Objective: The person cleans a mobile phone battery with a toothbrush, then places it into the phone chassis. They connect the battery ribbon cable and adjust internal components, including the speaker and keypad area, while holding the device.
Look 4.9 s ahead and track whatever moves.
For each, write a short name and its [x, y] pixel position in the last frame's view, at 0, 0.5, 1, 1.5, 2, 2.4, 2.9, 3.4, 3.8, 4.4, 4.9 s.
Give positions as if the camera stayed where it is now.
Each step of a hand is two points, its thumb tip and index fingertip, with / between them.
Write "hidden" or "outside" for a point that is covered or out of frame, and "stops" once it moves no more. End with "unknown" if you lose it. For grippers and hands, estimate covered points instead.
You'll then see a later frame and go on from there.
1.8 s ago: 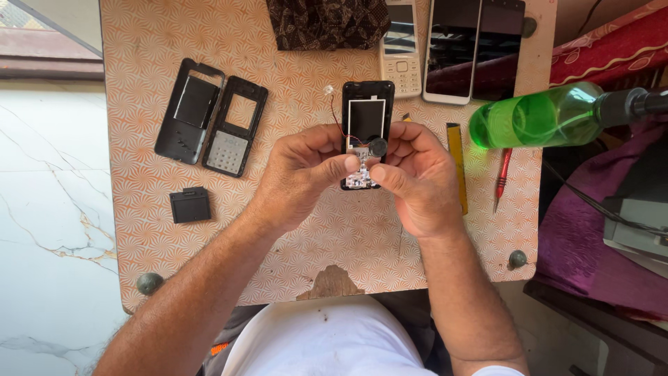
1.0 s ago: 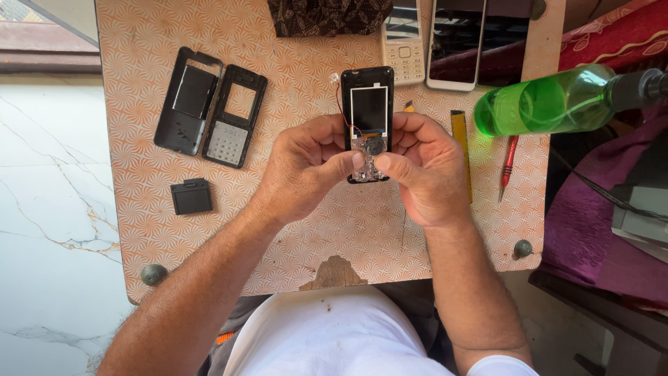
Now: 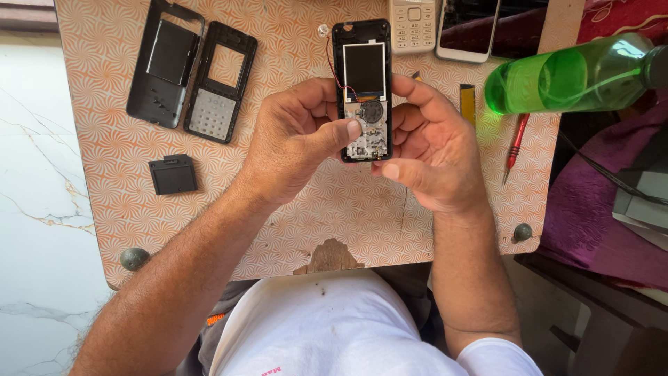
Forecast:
black phone chassis: [363, 91] [361, 92] [362, 90] [362, 91] [365, 91] [382, 110] [381, 112] [371, 103] [371, 106] [376, 110] [376, 109]
phone circuit board with screen and speaker: [366, 100] [364, 100] [366, 98] [366, 100] [370, 101] [381, 120] [380, 122] [371, 112] [371, 115] [375, 119] [375, 118]
left hand: [358, 127]/[363, 102] [357, 128]/[365, 100] [355, 138]/[367, 99] [355, 140]/[367, 100] [356, 141]/[368, 96] [360, 157]/[377, 116] [364, 147]/[375, 111] [359, 136]/[368, 112] [356, 137]/[366, 110] [369, 141]/[375, 114] [367, 140]/[371, 114]
right hand: [389, 164]/[391, 81] [386, 158]/[388, 83] [391, 154]/[391, 84] [390, 157]/[387, 93] [389, 151]/[388, 92] [391, 142]/[391, 98] [392, 143]/[389, 98] [392, 150]/[382, 101] [394, 153]/[381, 101] [393, 142]/[387, 108] [393, 141]/[385, 108]

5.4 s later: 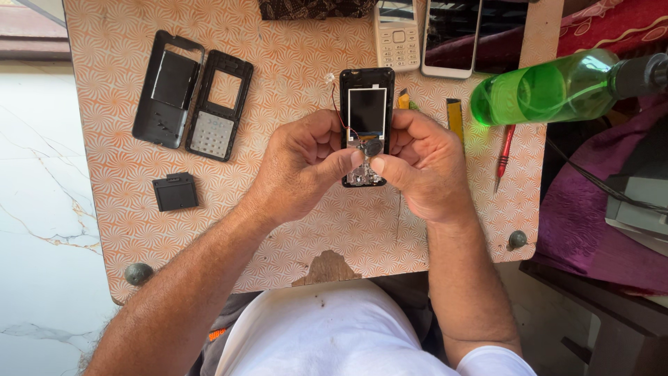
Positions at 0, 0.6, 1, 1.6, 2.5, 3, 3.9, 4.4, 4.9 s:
black phone chassis: [366, 127] [364, 126] [369, 124] [384, 136] [376, 127] [369, 121] [377, 137] [381, 138] [383, 137]
phone circuit board with screen and speaker: [366, 136] [364, 135] [370, 133] [383, 145] [376, 137] [370, 130] [374, 144] [381, 145] [383, 144]
left hand: [358, 158]/[361, 137] [359, 155]/[358, 141] [358, 157]/[365, 134] [350, 154]/[371, 143] [351, 156]/[368, 143] [351, 158]/[363, 135] [348, 158]/[370, 143] [365, 167]/[379, 152] [366, 169]/[377, 159]
right hand: [376, 161]/[373, 123] [375, 158]/[373, 124] [382, 158]/[377, 119] [399, 175]/[394, 125] [388, 162]/[386, 121] [389, 160]/[406, 104] [389, 156]/[405, 118] [373, 156]/[362, 149] [374, 152]/[374, 145]

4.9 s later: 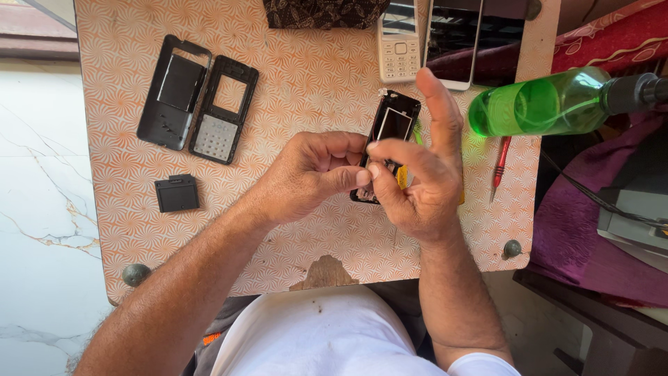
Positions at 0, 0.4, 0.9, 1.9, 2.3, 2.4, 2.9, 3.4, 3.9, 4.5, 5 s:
black phone chassis: [385, 146] [377, 130] [377, 139] [393, 159] [393, 163] [392, 162] [387, 167] [384, 152] [380, 143] stops
phone circuit board with screen and speaker: [385, 153] [378, 137] [380, 147] [388, 171] [389, 173] [389, 173] [383, 176] [384, 160] [380, 151] stops
left hand: [369, 176]/[379, 167] [359, 170]/[371, 139] [362, 181]/[370, 156] [362, 182]/[379, 169] [364, 186]/[381, 171] [366, 184]/[381, 171] [362, 200]/[379, 178] [361, 190]/[373, 166] [354, 182]/[364, 159] stops
right hand: [376, 160]/[377, 153] [384, 181]/[427, 144] [365, 195]/[392, 161] [378, 187]/[382, 172] [379, 181]/[379, 172] [380, 185]/[377, 176] [381, 183]/[377, 173] [393, 192]/[428, 159] [392, 177]/[391, 131] [388, 176]/[395, 137] [389, 176]/[403, 130]

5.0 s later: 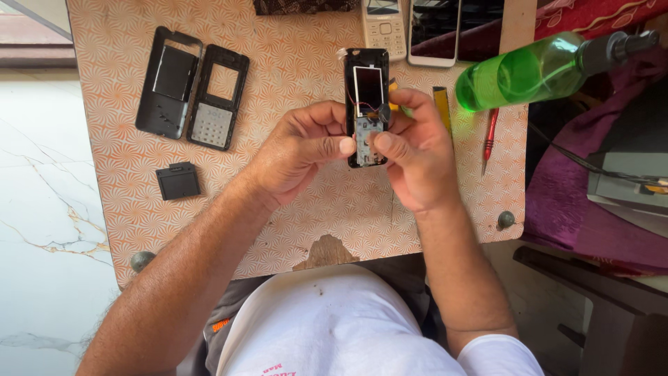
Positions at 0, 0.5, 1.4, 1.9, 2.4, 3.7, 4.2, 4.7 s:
black phone chassis: [367, 108] [360, 101] [352, 111] [351, 112] [341, 108] [338, 101] stops
phone circuit board with screen and speaker: [369, 116] [367, 109] [359, 117] [368, 117] [357, 119] stops
left hand: [350, 146]/[359, 125] [349, 145]/[357, 121] [354, 149]/[363, 129] [354, 154]/[357, 134] [359, 151]/[347, 133] [363, 149]/[348, 129] [362, 150]/[345, 132] [358, 147]/[338, 132]
right hand: [382, 140]/[393, 97] [359, 158]/[383, 121] [366, 165]/[378, 137] [384, 165]/[384, 141] [364, 168]/[368, 146] [359, 148]/[366, 139] [362, 141]/[368, 134] [364, 139]/[369, 136]

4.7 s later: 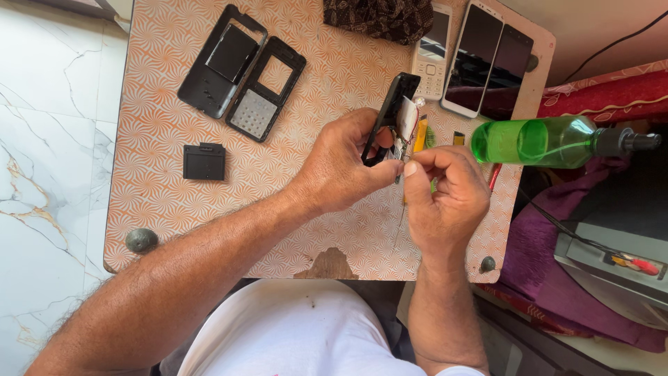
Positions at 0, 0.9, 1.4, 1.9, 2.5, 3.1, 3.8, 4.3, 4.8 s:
black phone chassis: [389, 120] [390, 121] [385, 124] [383, 126] [377, 125] [371, 117] [383, 129] [380, 130] [389, 135]
phone circuit board with screen and speaker: [403, 139] [402, 140] [400, 141] [396, 143] [392, 141] [386, 129] [396, 144] [395, 145] [403, 141]
left hand: [399, 167]/[381, 149] [398, 167]/[379, 150] [401, 168]/[383, 149] [398, 143]/[389, 150] [394, 143]/[381, 148] [385, 130]/[383, 135] [393, 148]/[389, 147] [381, 145]/[390, 144] [383, 150]/[393, 152]
right hand: [411, 161]/[417, 160] [409, 158]/[414, 161] [410, 157]/[414, 160] [406, 158]/[410, 163] [398, 161]/[407, 162] [396, 162]/[406, 162] [393, 181]/[404, 162] [392, 178]/[418, 160] [394, 174]/[421, 156]

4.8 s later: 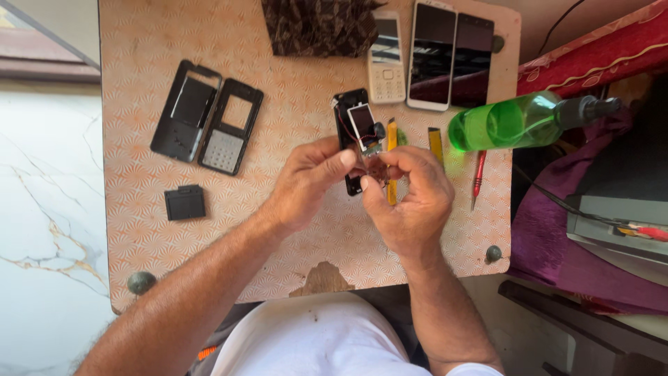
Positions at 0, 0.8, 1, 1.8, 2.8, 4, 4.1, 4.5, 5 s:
black phone chassis: [355, 141] [365, 141] [365, 139] [363, 139] [360, 142] [365, 151] [366, 152] [369, 147] [359, 141]
phone circuit board with screen and speaker: [368, 144] [371, 142] [372, 142] [368, 144] [363, 148] [365, 157] [367, 158] [369, 155] [359, 148]
left hand: [348, 157]/[366, 156] [346, 154]/[366, 148] [349, 152]/[367, 154] [343, 152]/[366, 149] [336, 147]/[358, 156] [338, 149]/[359, 158] [341, 149]/[358, 163] [343, 151]/[363, 163] [354, 178]/[360, 150]
right hand: [367, 178]/[387, 156] [366, 175]/[384, 152] [361, 175]/[381, 154] [358, 179]/[377, 158] [377, 192]/[381, 164] [383, 184]/[384, 156] [384, 181]/[381, 161] [378, 183]/[383, 151] [378, 186]/[374, 148]

